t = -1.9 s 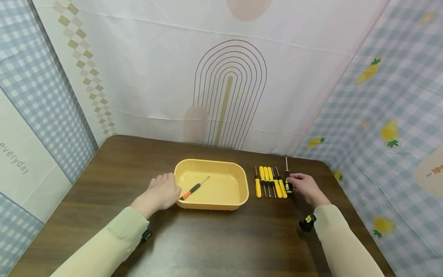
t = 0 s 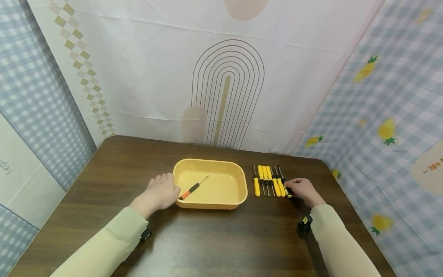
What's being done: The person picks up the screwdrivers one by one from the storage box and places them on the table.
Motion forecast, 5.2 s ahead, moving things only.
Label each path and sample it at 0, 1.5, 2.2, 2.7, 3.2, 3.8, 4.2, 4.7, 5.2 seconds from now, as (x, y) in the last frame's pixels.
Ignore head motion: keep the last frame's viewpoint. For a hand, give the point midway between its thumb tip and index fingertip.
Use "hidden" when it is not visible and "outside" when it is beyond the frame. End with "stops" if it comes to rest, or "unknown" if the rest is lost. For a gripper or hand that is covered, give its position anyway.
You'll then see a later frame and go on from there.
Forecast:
right hand: (288, 183) (244, 161) (207, 179) (198, 186) (200, 186) (197, 188) (200, 186) stops

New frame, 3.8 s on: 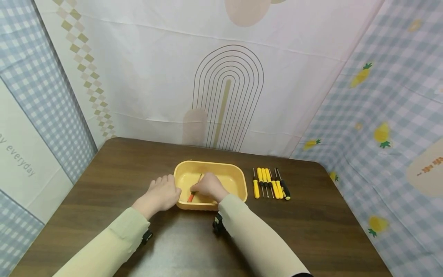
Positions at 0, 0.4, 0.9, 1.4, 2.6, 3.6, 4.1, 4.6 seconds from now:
orange and black screwdriver: (195, 190) (197, 189) (197, 188) (197, 187) (247, 171) (286, 178) (288, 185) (287, 185)
right hand: (197, 190) (200, 188) (202, 188) (199, 186) (247, 167) (287, 173) (289, 182) (288, 185)

